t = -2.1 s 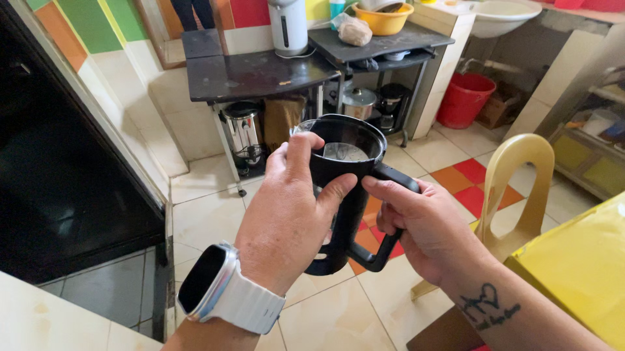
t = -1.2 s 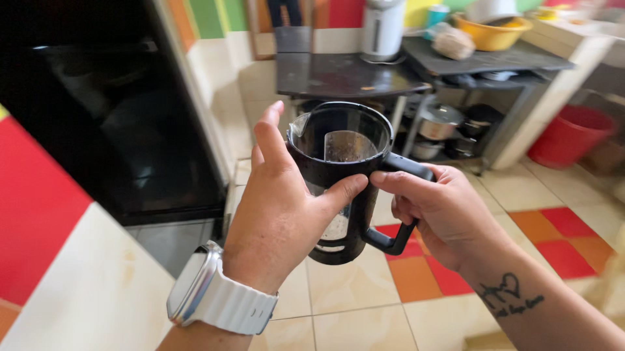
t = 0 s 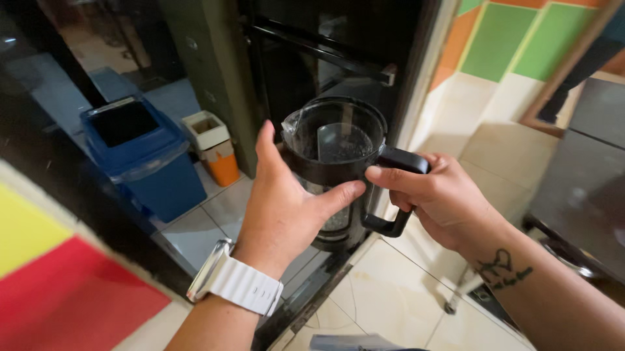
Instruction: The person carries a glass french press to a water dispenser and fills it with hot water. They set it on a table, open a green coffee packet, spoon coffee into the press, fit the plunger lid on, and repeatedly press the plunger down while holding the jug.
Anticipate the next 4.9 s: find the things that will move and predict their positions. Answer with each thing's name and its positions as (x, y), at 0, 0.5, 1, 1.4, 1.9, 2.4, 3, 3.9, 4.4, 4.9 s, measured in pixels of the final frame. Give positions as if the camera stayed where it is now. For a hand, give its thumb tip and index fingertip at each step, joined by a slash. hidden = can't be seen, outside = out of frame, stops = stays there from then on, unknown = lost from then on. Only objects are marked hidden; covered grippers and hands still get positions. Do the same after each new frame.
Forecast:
black-framed glass french press: (334, 171) (73, 189) outside outside hidden hidden hidden hidden hidden hidden
left hand: (359, 188)/(266, 122) (109, 189)/(6, 173) outside unknown
right hand: (376, 176)/(397, 185) (128, 164)/(146, 163) outside outside unknown

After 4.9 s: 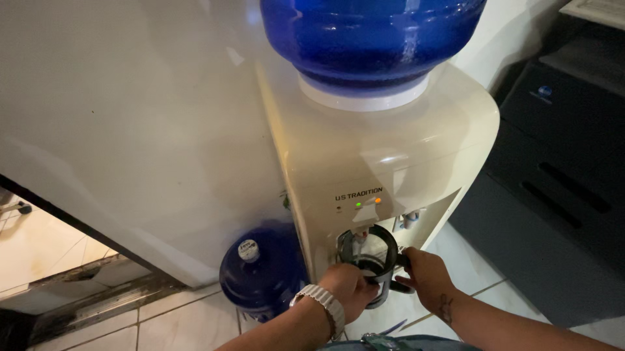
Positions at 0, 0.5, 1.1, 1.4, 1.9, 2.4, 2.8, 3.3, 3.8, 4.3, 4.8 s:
black-framed glass french press: (369, 263) (369, 262) (372, 264) (372, 263) (374, 264) (373, 262) (372, 262) (371, 254) stops
left hand: (374, 292)/(356, 305) (376, 289)/(370, 298) (380, 292)/(371, 301) (375, 297)/(371, 305) (372, 293)/(371, 302) (372, 292)/(372, 300) (369, 295)/(372, 297) (368, 280)/(375, 275) (359, 275)/(364, 261) (361, 283)/(364, 270) (366, 280)/(366, 269)
right hand: (401, 275)/(406, 264) (404, 269)/(398, 267) (406, 280)/(405, 266) (408, 279)/(401, 267) (409, 260)/(402, 265) (411, 255)/(406, 264) (408, 278)/(408, 263) (408, 264)/(403, 262) (406, 242)/(406, 249) (405, 259)/(400, 257) (409, 246)/(409, 253)

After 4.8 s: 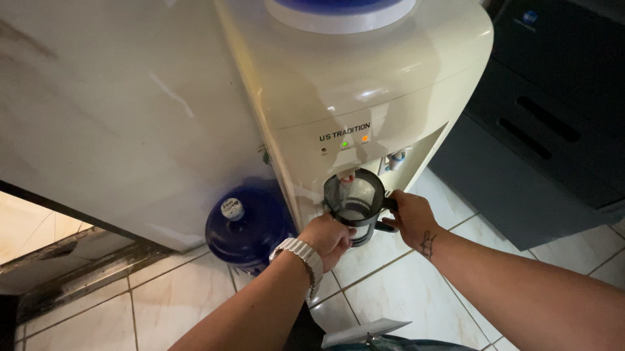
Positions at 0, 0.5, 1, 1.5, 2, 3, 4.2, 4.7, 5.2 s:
left hand: (351, 235)/(350, 224) (352, 235)/(351, 229) (349, 235)/(350, 228) (349, 235)/(351, 224) (348, 235)/(350, 223) (348, 234)/(344, 222) (338, 225)/(341, 218) stops
right hand: (392, 197)/(393, 204) (391, 215)/(386, 210) (394, 195)/(396, 204) stops

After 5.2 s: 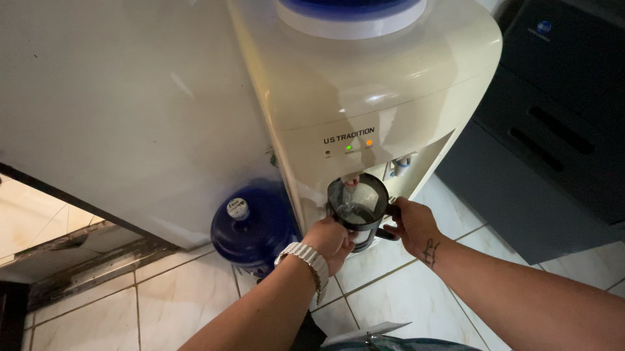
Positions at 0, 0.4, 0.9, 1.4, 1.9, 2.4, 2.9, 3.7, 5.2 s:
black-framed glass french press: (358, 210) (359, 209) (358, 209) (359, 208) (357, 207) (357, 207) (355, 206) (352, 204) (360, 227)
left hand: (344, 229)/(345, 222) (348, 236)/(347, 222) (347, 233)/(346, 223) (346, 236)/(349, 223) (351, 233)/(350, 219) (346, 235)/(346, 221) (350, 235)/(349, 222) (348, 235)/(345, 219) (348, 255)/(352, 240)
right hand: (398, 202)/(396, 210) (398, 201)/(396, 209) (396, 203)/(394, 210) (395, 200)/(394, 208) (394, 199)/(393, 207) (395, 200)/(393, 208) (393, 198)/(393, 206) (390, 198)/(389, 205) (399, 215)/(399, 224)

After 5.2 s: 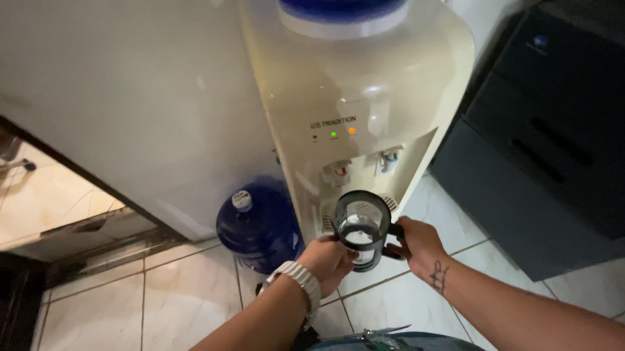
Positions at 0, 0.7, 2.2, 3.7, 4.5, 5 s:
black-framed glass french press: (361, 230) (213, 259) outside outside outside outside
left hand: (347, 256)/(352, 243) (171, 296)/(184, 288) outside outside outside outside
right hand: (401, 221)/(400, 230) (257, 218)/(254, 227) outside outside outside outside

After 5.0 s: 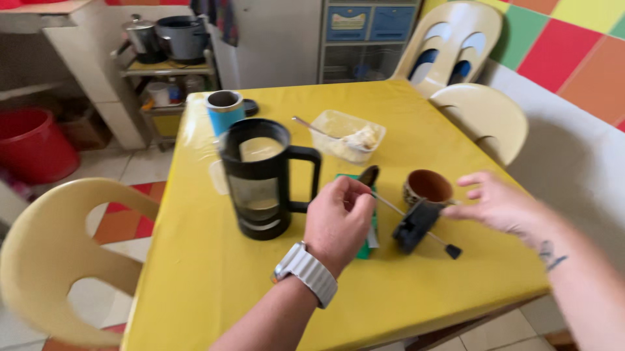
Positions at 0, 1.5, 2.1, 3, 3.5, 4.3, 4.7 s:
black plunger lid with filter: (410, 221) (428, 140) (408, 172) (375, 172) stops
brown patterned cup: (427, 190) (368, 162) (352, 168) stops
green coffee packet: (367, 226) (367, 226) (367, 226) (314, 210) (309, 211) (254, 212) (214, 242)
metal spoon: hidden hidden (335, 193) (321, 206) (328, 198) (26, 215) (129, 181)
left hand: (367, 196)/(363, 195) (365, 179)/(363, 178) (340, 205)/(316, 189) (296, 213)/(282, 221) (291, 219)/(284, 219) (253, 216)/(254, 215) (209, 225)/(209, 222)
right hand: (445, 214)/(462, 184) (419, 189)/(454, 151) (393, 220)/(419, 176) (316, 221)/(327, 223) (350, 218)/(344, 211) (121, 234)/(74, 211) (182, 195)/(167, 182)

